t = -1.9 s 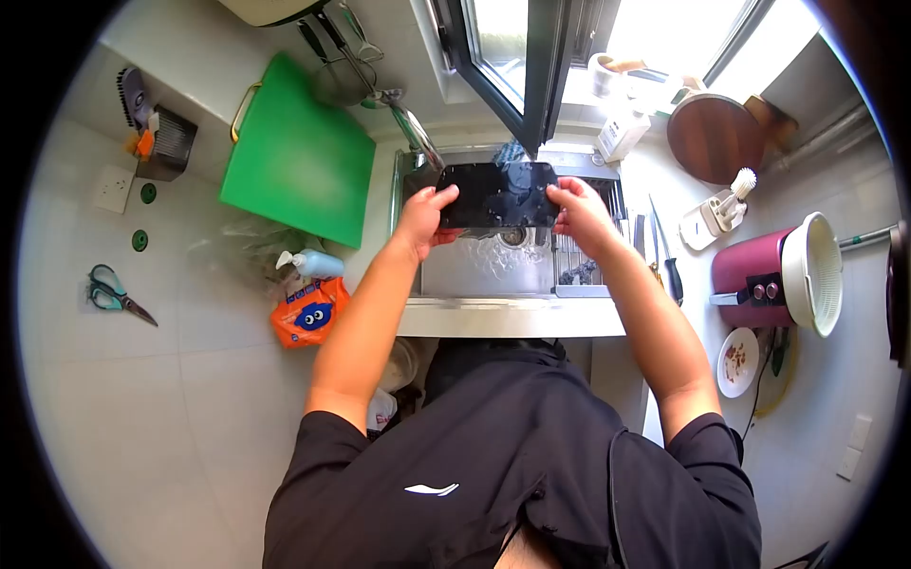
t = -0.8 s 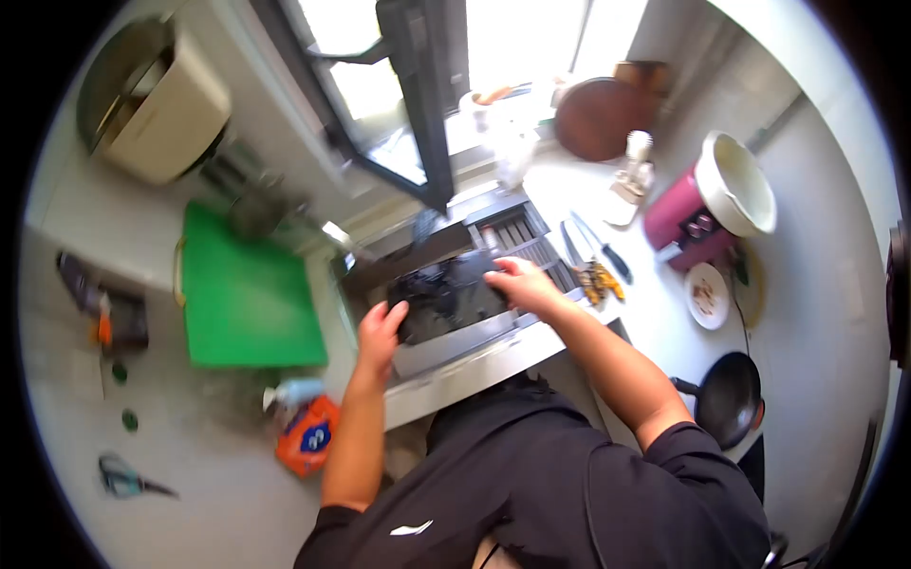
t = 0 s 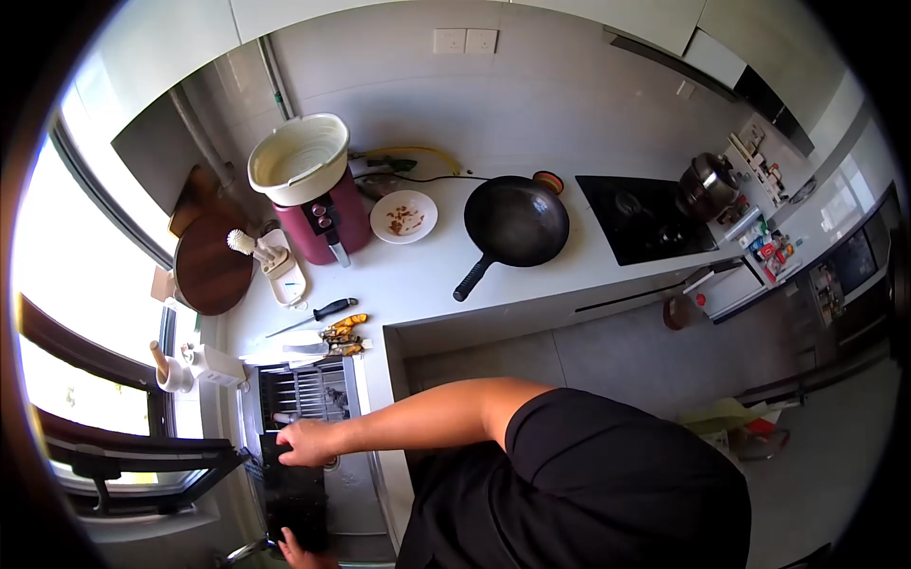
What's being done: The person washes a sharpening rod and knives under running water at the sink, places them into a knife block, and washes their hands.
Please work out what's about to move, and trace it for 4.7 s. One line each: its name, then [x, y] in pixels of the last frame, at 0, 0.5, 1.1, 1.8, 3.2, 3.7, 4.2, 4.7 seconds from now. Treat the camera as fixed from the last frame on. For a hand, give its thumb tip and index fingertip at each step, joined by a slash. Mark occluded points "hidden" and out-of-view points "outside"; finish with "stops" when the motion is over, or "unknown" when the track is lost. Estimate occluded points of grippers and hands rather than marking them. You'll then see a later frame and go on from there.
black knife block: [295, 494] [305, 489] [288, 489] [268, 526] [313, 490] [323, 492] [275, 488] [284, 457]
left hand: [286, 532]/[275, 527] [293, 501]/[294, 493] [277, 520]/[274, 512] outside/[237, 559] [297, 530]/[291, 525] [304, 533]/[302, 529] [318, 537]/[313, 541] [317, 523]/[318, 521]
right hand: [286, 462]/[283, 445] [304, 445]/[305, 433] [271, 457]/[273, 444] [228, 490]/[229, 480] [290, 464]/[293, 461] [296, 464]/[298, 460] [287, 443]/[275, 434] [247, 486]/[237, 423]

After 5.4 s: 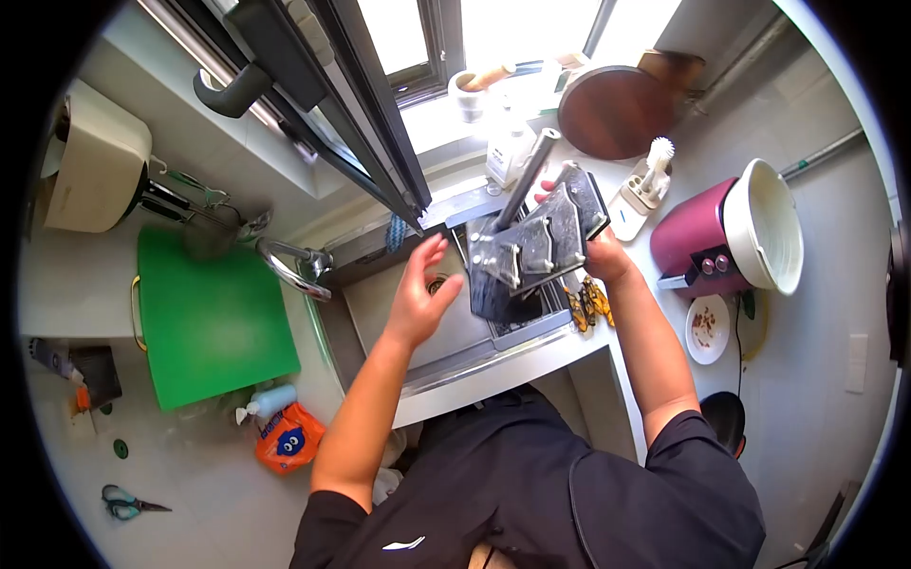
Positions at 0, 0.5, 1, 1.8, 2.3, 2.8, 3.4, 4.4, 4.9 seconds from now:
black knife block: [532, 239] [541, 265] [581, 148] [587, 160] [578, 165] stops
black-handled sharpening rod: [597, 257] [597, 257] [597, 257] [597, 259] [580, 294] [409, 333] [421, 326] [424, 328] [388, 318]
left hand: [460, 282]/[438, 240] [502, 215]/[490, 197] [566, 145]/[547, 135] [575, 150]/[561, 142] [403, 288]/[396, 287] [356, 304]/[333, 297] [403, 295]/[404, 299] [383, 294]/[391, 295] [383, 303]/[388, 307]
right hand: [583, 248]/[561, 173] [588, 221]/[559, 204] [638, 284]/[624, 278] [614, 283]/[618, 270] [608, 330]/[610, 321] [426, 342]/[418, 351] [406, 347]/[415, 337] [417, 349]/[424, 337] [388, 306]/[390, 311]

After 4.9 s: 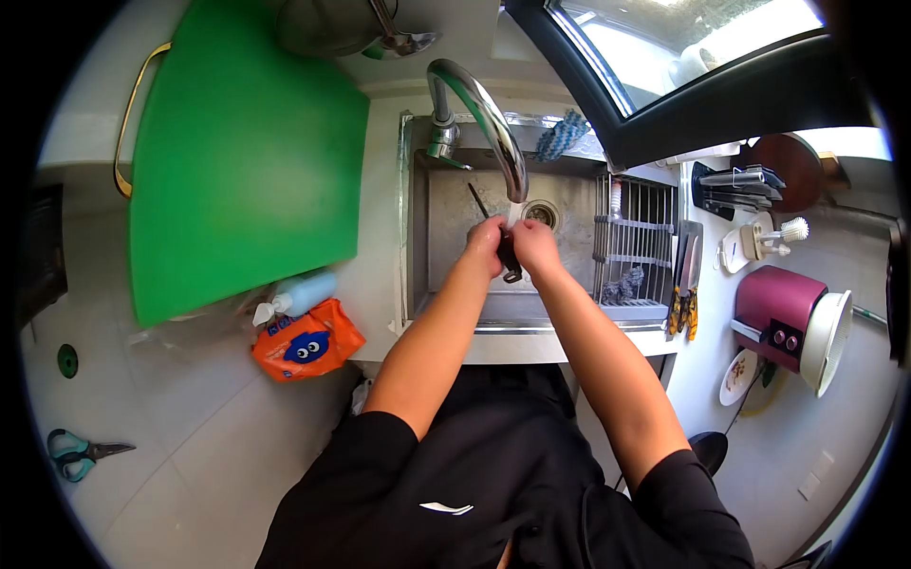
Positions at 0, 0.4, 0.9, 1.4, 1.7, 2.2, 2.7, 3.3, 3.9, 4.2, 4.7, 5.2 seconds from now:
black-handled sharpening rod: [497, 233] [487, 243] [508, 212] [546, 231] [574, 251] [636, 273] [650, 270] [829, 206] [828, 206] [789, 174] [762, 176] [762, 176]
left hand: [504, 216]/[510, 223] [486, 222]/[502, 231] [516, 196]/[517, 202] [535, 212]/[542, 210] [482, 200]/[491, 200] [501, 185]/[500, 188] [543, 268]/[527, 254] [496, 286]/[485, 280] [505, 290]/[494, 283] [504, 290]/[492, 283] [502, 272]/[497, 263] [482, 159]/[468, 126]
right hand: [514, 223]/[509, 229] [485, 184]/[492, 196] [532, 214]/[535, 218] [575, 267]/[583, 248] [637, 289]/[632, 275] [684, 282]/[682, 279] [704, 260]/[693, 270] [879, 224]/[866, 223] [877, 217]/[867, 217] [824, 170]/[821, 172] [731, 245]/[730, 248] [703, 319]/[711, 320]

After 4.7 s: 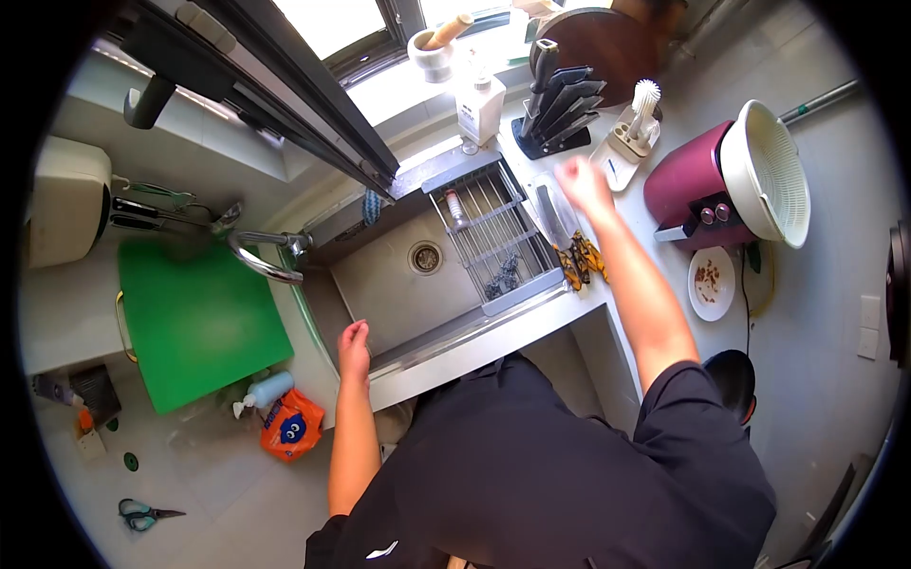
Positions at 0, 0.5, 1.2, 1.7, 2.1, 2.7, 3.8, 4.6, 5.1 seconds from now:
small knife with yellow-black handle: [581, 239] [576, 235] [361, 298] [372, 284] [373, 284] [367, 296] [368, 290] [379, 307] [380, 298]
chrome faucet lever: [302, 256] [301, 257] [303, 266] [303, 266] [303, 266] [303, 266] [303, 266] [309, 254] [321, 243]
left hand: [358, 323]/[359, 318] [307, 257]/[285, 244] [365, 290]/[378, 288] [379, 268]/[386, 274] [357, 264]/[376, 272] [373, 284]/[378, 286] [362, 281]/[367, 283] [368, 294]/[379, 293] [366, 289]/[377, 286]
right hand: [558, 172]/[568, 173] [590, 257]/[603, 253] [373, 308]/[374, 310] [386, 303]/[388, 301] [391, 306]/[397, 298] [372, 314]/[375, 299] [345, 251]/[358, 264] [303, 266]/[310, 254] [321, 247]/[319, 239]

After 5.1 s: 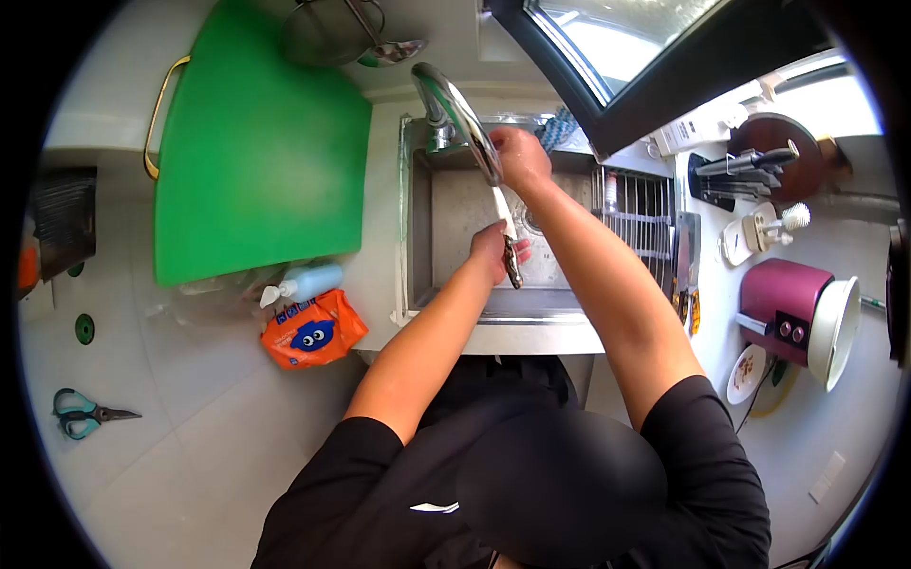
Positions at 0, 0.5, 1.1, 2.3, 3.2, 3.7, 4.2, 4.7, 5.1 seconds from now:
small knife with yellow-black handle: [508, 239] [527, 233] [746, 227] [759, 190] [758, 198] stops
broad knife with yellow-black handle: [685, 281] [685, 281] [685, 281] [685, 281] [684, 280] [523, 239] [508, 253] [511, 247] [497, 226]
chrome faucet lever: [464, 144] [438, 142] [438, 142] [438, 142] [446, 148] [445, 157] stops
left hand: [504, 223]/[512, 225] [512, 234]/[525, 238] [524, 267]/[512, 254] [517, 290]/[507, 282] [467, 173]/[456, 147] [512, 228]/[487, 198] [528, 208]/[485, 194] [515, 188]/[478, 192] [512, 224]/[515, 234]
right hand: [491, 153]/[489, 142] [555, 265]/[558, 244] [759, 248]/[757, 235] [775, 201]/[775, 200] [684, 309]/[693, 300] [534, 257]/[529, 267] [521, 261]/[521, 272] [524, 256]/[512, 266] [510, 254]/[512, 238]

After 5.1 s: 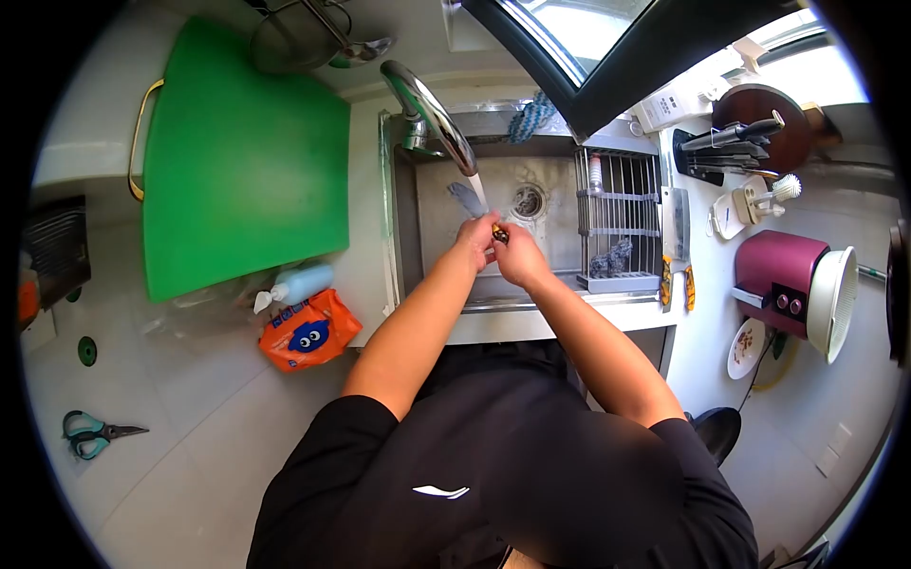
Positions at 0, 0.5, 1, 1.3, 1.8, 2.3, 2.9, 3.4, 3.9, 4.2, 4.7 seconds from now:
broad knife with yellow-black handle: [481, 215] [501, 230] [505, 225] [496, 225] [494, 220] [495, 226] [473, 205] [483, 199] [487, 215] [527, 230] [594, 214]
left hand: [496, 212]/[500, 221] [476, 182]/[483, 195] [501, 189]/[502, 203] [477, 175]/[484, 188] [523, 206]/[490, 197] [498, 182]/[459, 176] [475, 209]/[481, 208] [492, 201]/[493, 202] [484, 219]/[496, 224] [519, 216]/[534, 227] [537, 214]/[521, 193]
right hand: [495, 241]/[497, 225] [511, 260]/[519, 241] [512, 255]/[521, 235] [508, 258]/[517, 241] [510, 222]/[504, 230] [510, 233]/[500, 238] [478, 221]/[479, 229] [439, 161]/[432, 145] [488, 226]/[505, 216] [540, 240]/[535, 219] [612, 224]/[612, 211]

